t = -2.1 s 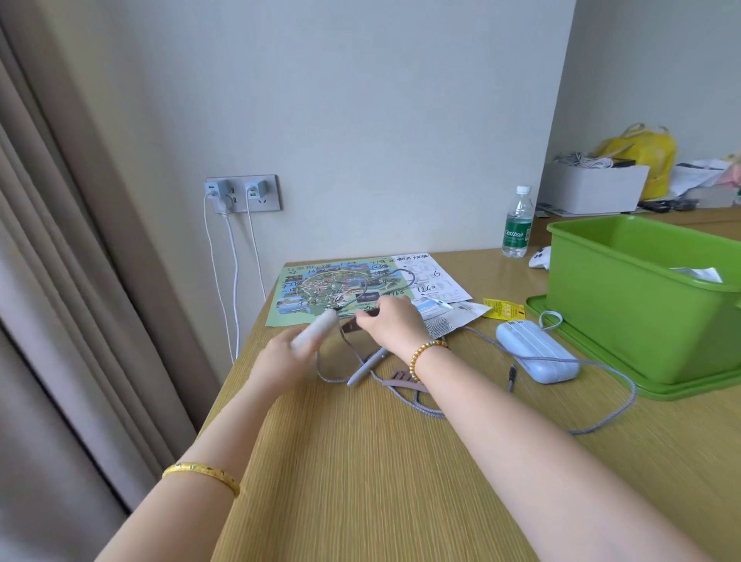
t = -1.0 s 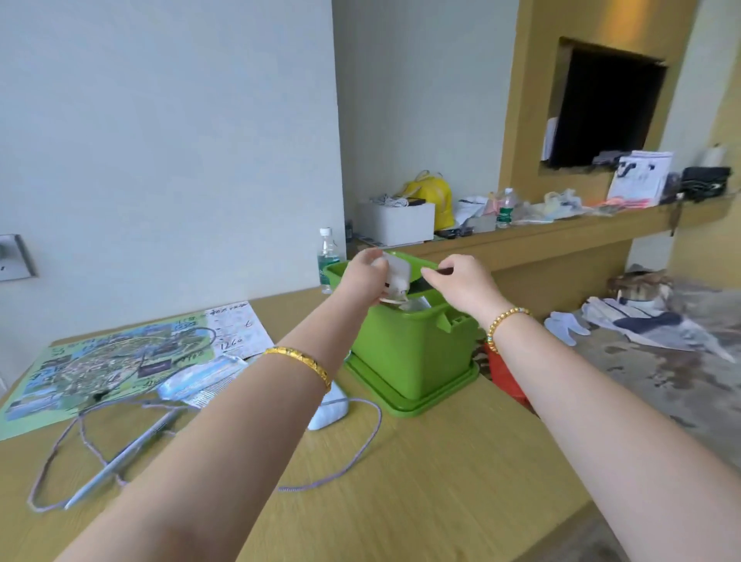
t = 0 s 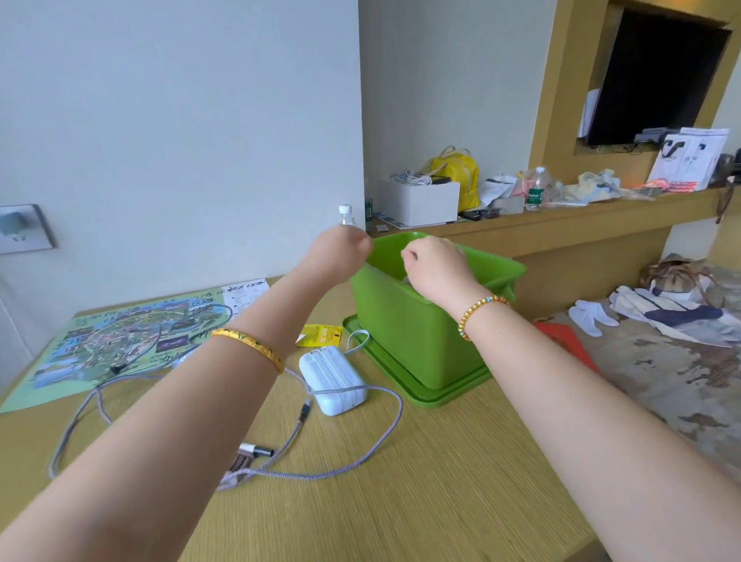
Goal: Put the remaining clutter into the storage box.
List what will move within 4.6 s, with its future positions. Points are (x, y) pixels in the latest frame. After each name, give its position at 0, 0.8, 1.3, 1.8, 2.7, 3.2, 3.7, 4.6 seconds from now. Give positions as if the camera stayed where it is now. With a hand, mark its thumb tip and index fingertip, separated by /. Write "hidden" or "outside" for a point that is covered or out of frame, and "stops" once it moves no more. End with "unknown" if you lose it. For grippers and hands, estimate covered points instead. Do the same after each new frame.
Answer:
mauve hair claw clip: (235, 469) (204, 448) (177, 412) (286, 283) (411, 258) stops
short white tube with dark tip: (256, 450) (230, 439) (245, 409) (325, 281) hidden hidden hidden hidden
long pale stylus pen: (139, 433) (139, 433) (139, 433) (139, 433) (139, 433) (142, 426) (145, 420) (141, 411)
silver-white sachet: (235, 367) (235, 367) (235, 367) (235, 367) (235, 367) (235, 367) (235, 367) (234, 347)
left hand: (363, 239)/(358, 261) (196, 456)/(198, 406) (174, 404)/(148, 401) (268, 282)/(269, 278) (375, 248)/(380, 248) (167, 402)/(175, 379) (133, 427)/(139, 442) (143, 412)/(148, 404)
right hand: (410, 248)/(416, 274) (235, 434)/(237, 430) (263, 410)/(265, 413) (354, 278)/(343, 278) (426, 255)/(410, 261) (253, 388)/(238, 379) (231, 385)/(226, 384) (232, 360)/(219, 349)

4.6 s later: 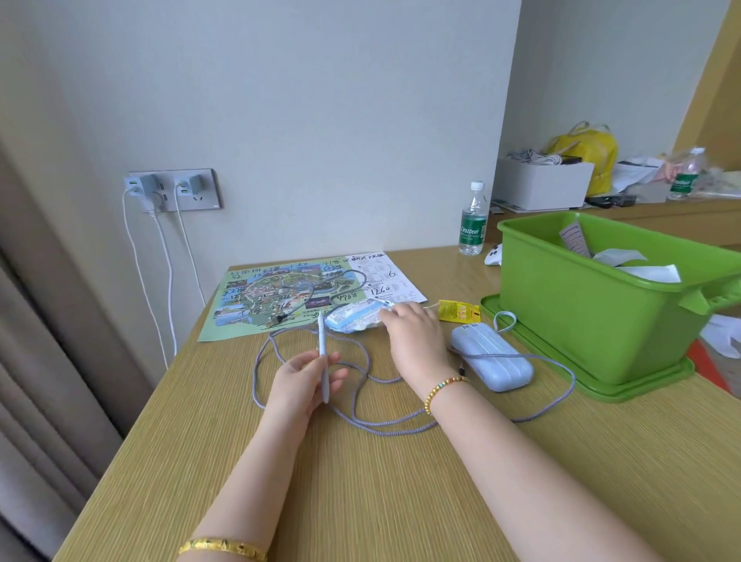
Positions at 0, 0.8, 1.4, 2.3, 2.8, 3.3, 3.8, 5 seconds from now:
long pale stylus pen: (323, 357) (551, 206) (568, 223) hidden hidden hidden hidden hidden
silver-white sachet: (397, 311) (611, 195) (632, 251) (612, 256) (612, 256) (612, 256) (612, 256) hidden
light blue wipes packet: (354, 315) (354, 315) (354, 315) (354, 315) (371, 311) (377, 309) (393, 232) (596, 245)
yellow sachet: (460, 312) (460, 312) (460, 312) (460, 312) (452, 302) (452, 281) (453, 254) hidden
left hand: (327, 358)/(326, 352) (542, 193)/(548, 193) (593, 241)/(579, 241) (399, 274)/(403, 263) (363, 333)/(349, 315) (343, 321)/(353, 324) (380, 248)/(388, 249) (578, 234)/(556, 255)
right hand: (397, 323)/(381, 311) (657, 175)/(628, 177) (655, 240)/(643, 253) (494, 277)/(468, 261) (441, 319)/(442, 314) (444, 316)/(435, 318) (473, 241)/(467, 246) (675, 240)/(649, 259)

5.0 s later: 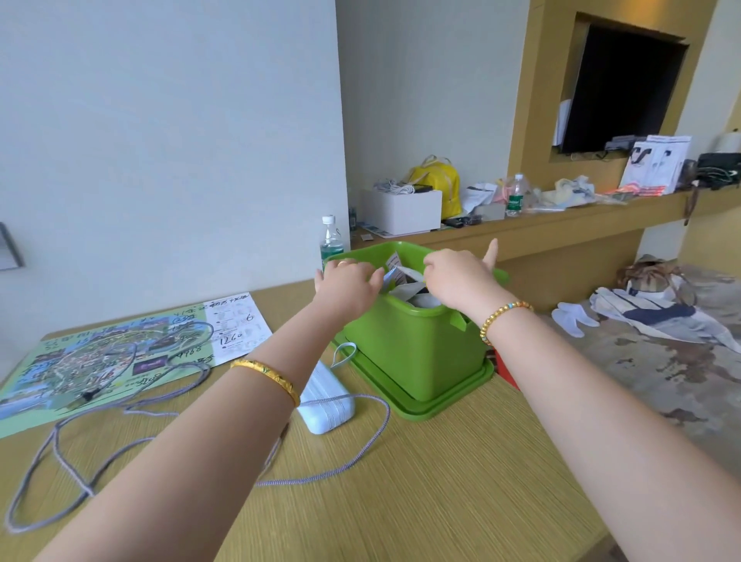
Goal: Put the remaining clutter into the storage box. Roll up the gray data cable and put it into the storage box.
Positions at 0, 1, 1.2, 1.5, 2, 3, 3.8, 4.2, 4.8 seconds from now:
gray braided data cable: hidden (217, 460) (204, 420) (211, 430) (188, 380) (168, 426) (175, 458) (163, 528) (191, 417)
left hand: (376, 267)/(367, 287) (184, 474)/(183, 479) (167, 444)/(162, 458) (181, 447)/(180, 454) (115, 446)/(118, 442) (97, 427)/(123, 434) (9, 416)/outside (134, 494)/(116, 498) (89, 427)/(94, 467)
right hand: (445, 266)/(433, 284) (258, 432)/(241, 421) (229, 421)/(203, 384) (199, 431)/(202, 431) (228, 372)/(206, 397) (169, 447)/(147, 452) (223, 417)/(208, 402) (141, 489)/(97, 496) (181, 397)/(168, 429)

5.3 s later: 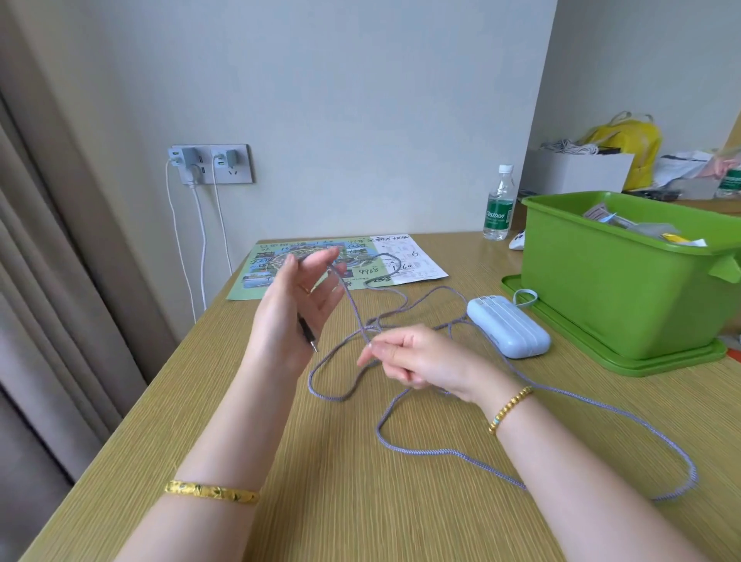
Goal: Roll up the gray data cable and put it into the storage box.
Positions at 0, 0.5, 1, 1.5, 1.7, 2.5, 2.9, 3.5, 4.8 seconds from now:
gray braided data cable: (364, 330) (362, 321) (361, 320) (393, 325) (390, 324) (370, 319) (353, 333) (355, 339) (353, 314)
left hand: (296, 255)/(335, 252) (277, 251)/(305, 236) (257, 262)/(285, 263) (400, 310)/(397, 327) (394, 315)/(406, 336) (310, 270)/(326, 284) (297, 263)/(330, 264) (288, 269)/(297, 279) (335, 268)/(353, 298)
right hand: (369, 343)/(356, 364) (382, 355)/(395, 364) (391, 311)/(409, 328) (430, 286)/(413, 272) (430, 285)/(411, 269) (416, 294)/(413, 311) (365, 359)/(372, 383) (391, 342)/(398, 347) (402, 323)/(397, 327)

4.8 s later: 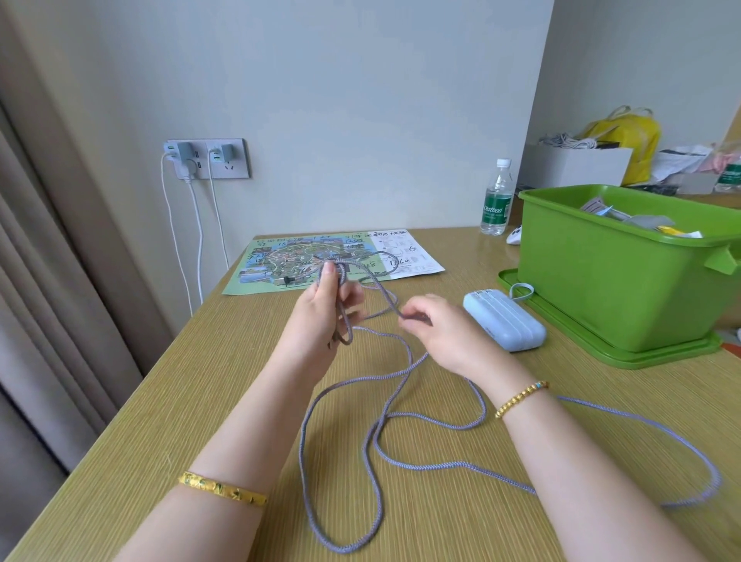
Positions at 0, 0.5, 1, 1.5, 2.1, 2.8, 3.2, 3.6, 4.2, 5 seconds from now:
gray braided data cable: (347, 307) (328, 318) (327, 339) (383, 331) (388, 324) (307, 298) (301, 295) (308, 302) (372, 322) (376, 324)
left hand: (329, 261)/(346, 291) (299, 270)/(316, 267) (303, 278)/(310, 284) (394, 341)/(386, 359) (394, 322)/(392, 342) (293, 275)/(311, 286) (277, 270)/(301, 274) (289, 273)/(302, 281) (395, 310)/(374, 350) (385, 302)/(386, 329)
right hand: (396, 316)/(391, 321) (365, 370)/(364, 368) (397, 344)/(385, 353) (400, 300)/(402, 314) (396, 312)/(391, 325) (405, 279)/(395, 308) (380, 349)/(381, 383) (385, 342)/(388, 366) (425, 278)/(396, 290) (429, 273)/(403, 275)

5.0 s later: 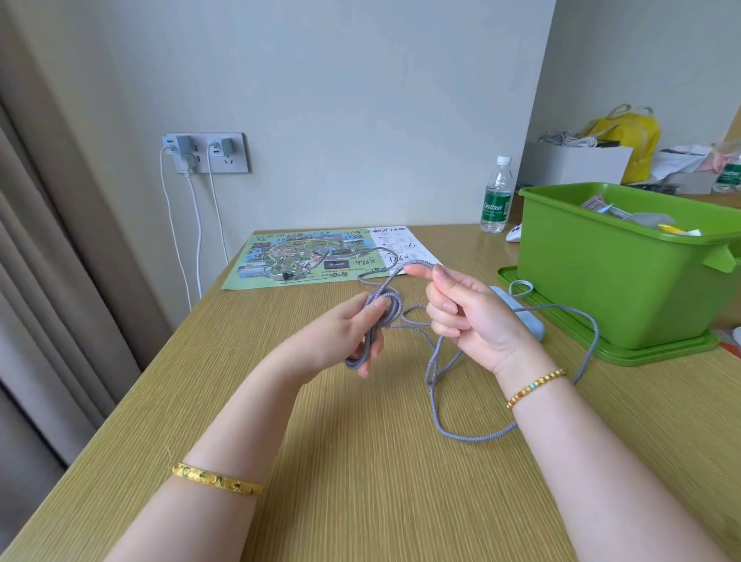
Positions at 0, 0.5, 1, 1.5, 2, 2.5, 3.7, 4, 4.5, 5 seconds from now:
gray braided data cable: (376, 319) (322, 288) (309, 285) (323, 293) (376, 322) (363, 311) (322, 292) (356, 317) (380, 329) (317, 287)
left hand: (386, 297)/(386, 324) (305, 256)/(331, 255) (293, 255)/(314, 257) (319, 267)/(323, 287) (397, 316)/(391, 334) (371, 286)/(371, 313) (315, 261)/(324, 283) (377, 291)/(377, 309) (394, 310)/(387, 331) (300, 262)/(325, 263)
right hand: (430, 269)/(404, 270) (384, 319)/(382, 344) (368, 341)/(381, 353) (388, 308)/(389, 313) (418, 289)/(402, 268) (426, 280)/(423, 290) (400, 323)/(404, 348) (418, 282)/(416, 300) (421, 276)/(423, 298) (395, 314)/(390, 339)

